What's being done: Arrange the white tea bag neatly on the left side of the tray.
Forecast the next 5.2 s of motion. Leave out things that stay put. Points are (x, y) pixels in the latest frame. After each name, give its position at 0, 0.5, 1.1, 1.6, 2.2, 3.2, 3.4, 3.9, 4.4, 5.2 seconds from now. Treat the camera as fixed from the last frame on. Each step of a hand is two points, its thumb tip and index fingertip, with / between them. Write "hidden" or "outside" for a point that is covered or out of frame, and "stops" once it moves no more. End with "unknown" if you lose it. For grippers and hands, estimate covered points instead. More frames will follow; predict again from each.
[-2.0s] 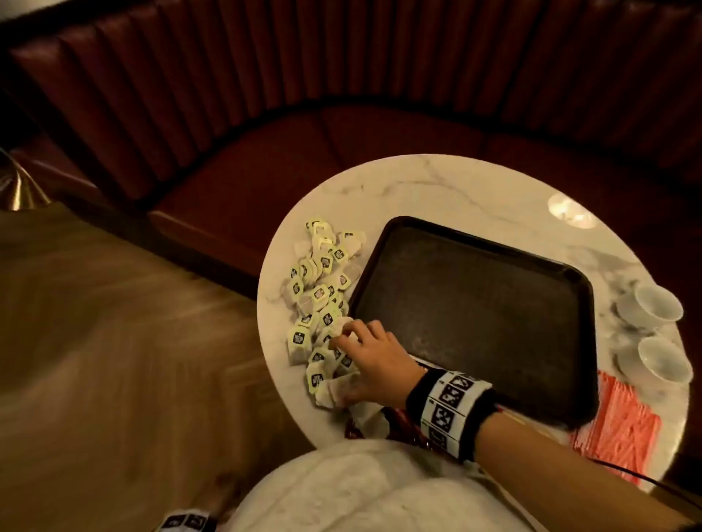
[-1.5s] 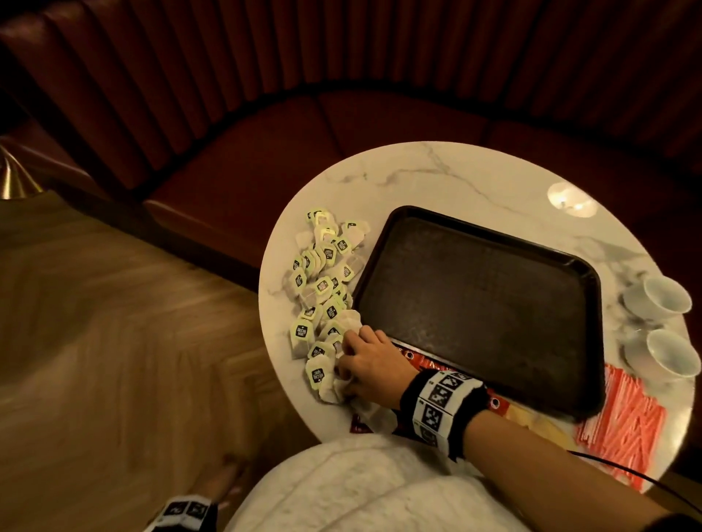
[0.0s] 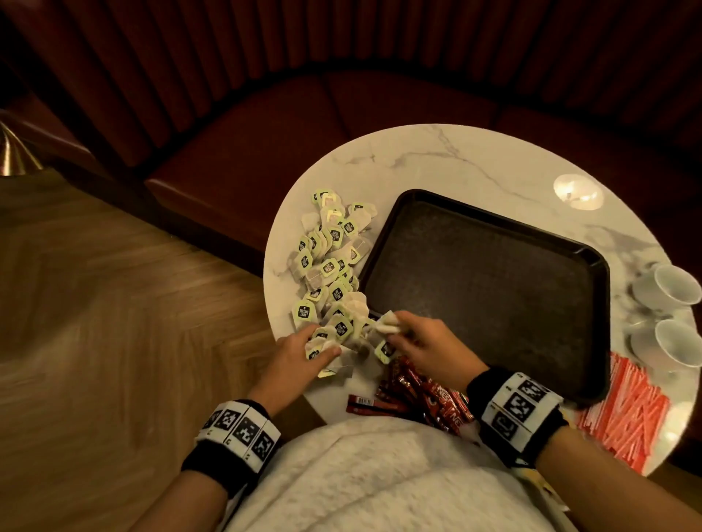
bunch of white tea bags: (326, 351) (362, 303) (389, 285) (387, 261) (394, 261) (397, 271) (394, 272) (392, 265) (387, 267) (396, 266)
white tea bag with green tag: hidden hidden hidden hidden hidden (415, 267) (418, 264) (433, 258) (449, 240) (425, 232)
left hand: (340, 346)/(337, 330) (357, 292)/(370, 284) (397, 263)/(404, 257) (378, 231)/(391, 222) (399, 225)/(417, 220) (405, 270)/(413, 243) (401, 267)/(413, 244) (395, 253)/(405, 236) (388, 257)/(397, 245) (415, 254)/(411, 236)
right hand: (387, 335)/(377, 329) (404, 295)/(401, 273) (387, 275)/(376, 254) (400, 267)/(416, 216) (405, 256)/(402, 243) (422, 273)/(423, 248) (427, 273)/(434, 241) (447, 261)/(454, 237) (471, 243)/(467, 227) (443, 255)/(442, 239)

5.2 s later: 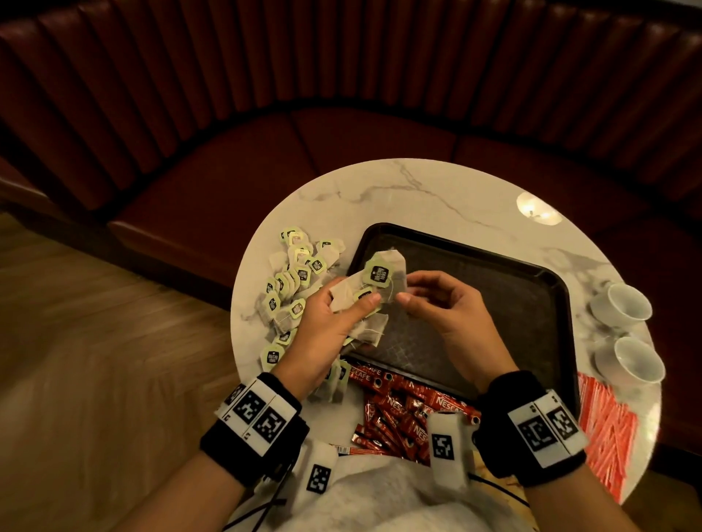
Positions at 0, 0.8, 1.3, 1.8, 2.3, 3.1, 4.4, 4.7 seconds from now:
white tea bag with green tag: (385, 274) (398, 268) (420, 267) (409, 281) (409, 310) (398, 304) (395, 281) (395, 276)
left hand: (378, 296)/(373, 279) (379, 291)/(371, 272) (359, 285)/(357, 263) (384, 284)/(385, 275) (389, 304)/(393, 296) (373, 295)/(379, 293) (373, 286)/(378, 285) (382, 288)/(385, 282)
right hand: (404, 298)/(403, 281) (412, 290)/(403, 274) (420, 282)/(414, 262) (401, 292)/(399, 277) (401, 278)/(390, 294) (416, 290)/(405, 300) (406, 286)/(408, 269) (400, 297)/(404, 268)

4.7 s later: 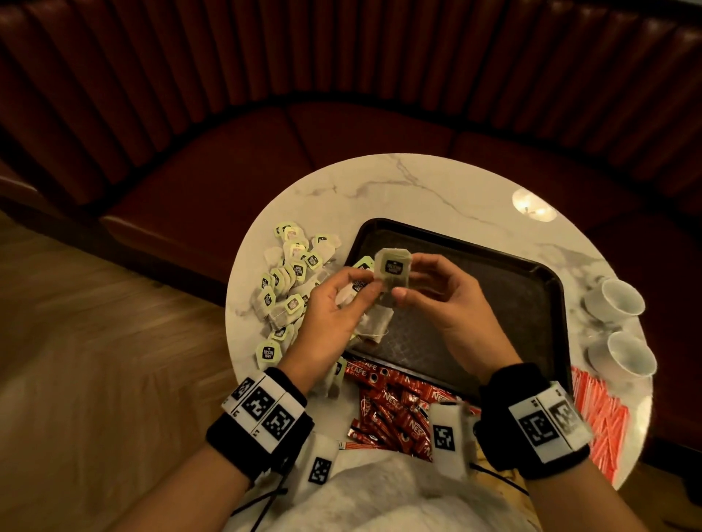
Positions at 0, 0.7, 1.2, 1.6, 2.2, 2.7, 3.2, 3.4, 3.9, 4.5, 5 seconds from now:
bunch of white tea bags: (366, 307) (360, 296) (348, 304) (343, 288) (343, 284) (348, 281) (346, 279) (340, 276) (342, 292) (339, 278) (345, 289)
white tea bag with green tag: (392, 271) (389, 278) (398, 249) (383, 230) (378, 226) stops
white tea bag with green tag: hidden hidden hidden hidden hidden (362, 285) (363, 283) (368, 278) (380, 258) (371, 266) (367, 263)
left hand: (379, 283)/(381, 277) (371, 275)/(376, 264) (351, 282)/(364, 280) (334, 263)/(355, 261) (333, 266)/(354, 258) (341, 261)/(356, 246) (338, 261)/(354, 245) (337, 262)/(340, 229) (337, 267)/(358, 259) (362, 261)/(360, 259) (357, 260)/(368, 259)
right hand: (397, 292)/(401, 262) (409, 292)/(403, 278) (406, 264)/(403, 256) (388, 243)/(390, 237) (390, 229)/(391, 228) (364, 284)/(361, 264) (371, 279)/(370, 261) (384, 270)/(375, 265) (405, 260)/(391, 250) (390, 251)/(371, 260) (384, 277)/(376, 258)

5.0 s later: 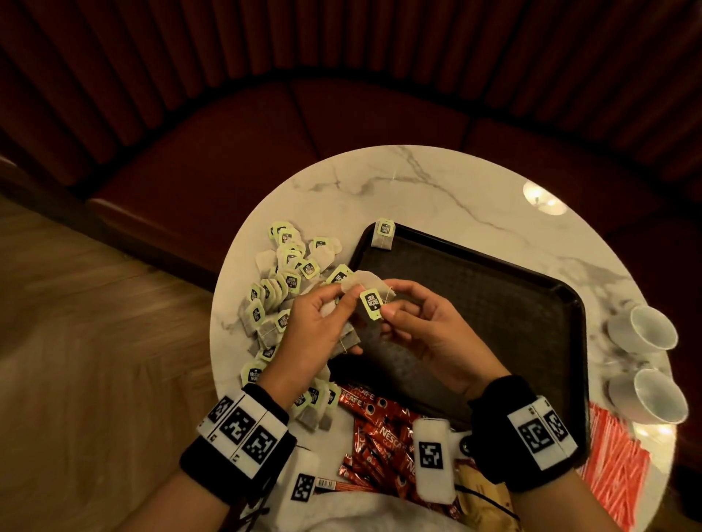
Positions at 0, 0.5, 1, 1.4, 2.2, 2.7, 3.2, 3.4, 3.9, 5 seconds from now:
bunch of white tea bags: (341, 321) (339, 323) (348, 330) (348, 332) (354, 336) (347, 333) (351, 329) (353, 322) stops
white tea bag with green tag: (369, 292) (365, 293) (380, 311) (383, 312) (393, 329) (380, 312) (376, 304) (385, 316) (383, 307) (377, 292)
left hand: (357, 289)/(369, 286) (358, 290)/(367, 295) (372, 304)/(377, 314) (373, 304)/(379, 318) (389, 321)/(394, 325) (369, 302)/(381, 309) (377, 306)/(383, 303) (385, 316)/(391, 311) (381, 307)/(389, 307) (369, 293)/(377, 301)
right hand: (387, 312)/(379, 285) (410, 288)/(397, 271) (389, 295)/(383, 278) (416, 276)/(393, 273) (401, 298)/(392, 287) (414, 303)/(411, 273) (406, 294)/(403, 273) (407, 285)/(396, 268) (409, 295)/(400, 288) (409, 306)/(402, 297)

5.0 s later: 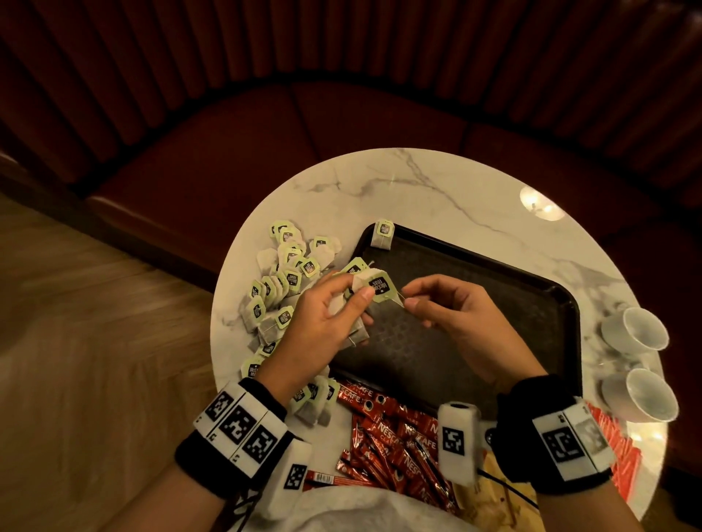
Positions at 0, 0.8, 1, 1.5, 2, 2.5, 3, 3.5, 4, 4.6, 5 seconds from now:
bunch of white tea bags: (351, 313) (360, 334) (353, 329) (350, 328) (353, 329) (354, 327) (357, 320) (359, 329) (348, 317) (327, 314) (322, 308)
white tea bag with green tag: (377, 287) (390, 300) (391, 294) (398, 304) (392, 296) (396, 308) (401, 317) (399, 305) (386, 296) (393, 246) (378, 243)
left hand: (370, 287)/(377, 296) (381, 307)/(397, 297) (379, 298)/(389, 297) (384, 301)/(388, 302) (374, 286)/(391, 290) (384, 299)/(402, 293) (388, 305)/(398, 305) (385, 295)/(399, 293) (371, 282)/(380, 283) (332, 286)/(344, 278) (326, 290)/(338, 282)
right hand: (408, 302)/(401, 293) (417, 298)/(410, 281) (417, 304)/(411, 285) (416, 305)/(396, 295) (405, 303)/(392, 269) (417, 298)/(397, 285) (412, 298)/(398, 296) (403, 312)/(387, 294) (396, 319)/(386, 305) (398, 260)/(397, 255) (380, 251)/(394, 244)

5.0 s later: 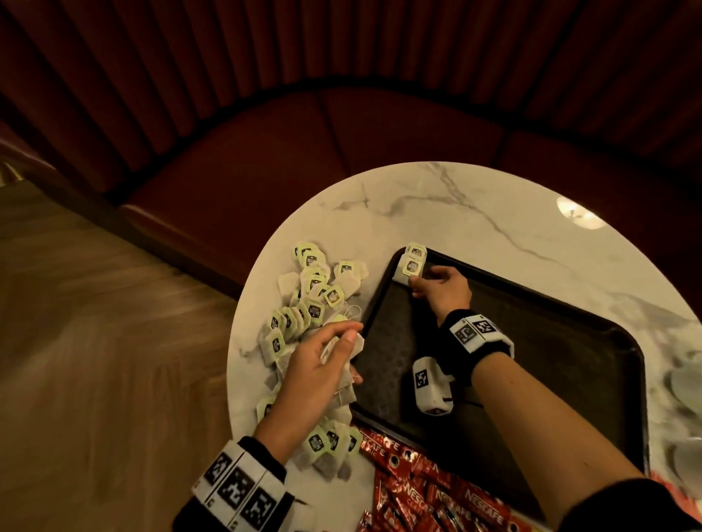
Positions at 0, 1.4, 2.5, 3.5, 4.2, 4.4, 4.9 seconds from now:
bunch of white tea bags: (346, 353) (361, 334) (367, 365) (365, 367) (363, 372) (374, 395) (372, 407)
white tea bag with green tag: (408, 269) (411, 285) stops
white tea bag with green tag: hidden (362, 349) (393, 314) (401, 333) (404, 339) (418, 359) (418, 370)
left hand: (351, 333)/(364, 323) (337, 307)/(372, 294) (381, 329)/(397, 317) (390, 333)/(393, 357) (392, 332)/(407, 331) (406, 352)/(422, 357) (401, 352)/(423, 360)
right hand: (410, 278)/(425, 270) (379, 358)/(383, 356) (398, 341)/(405, 333) (431, 336)/(428, 308) (449, 339)/(445, 313) (465, 320)/(465, 293) (443, 362)/(427, 329)

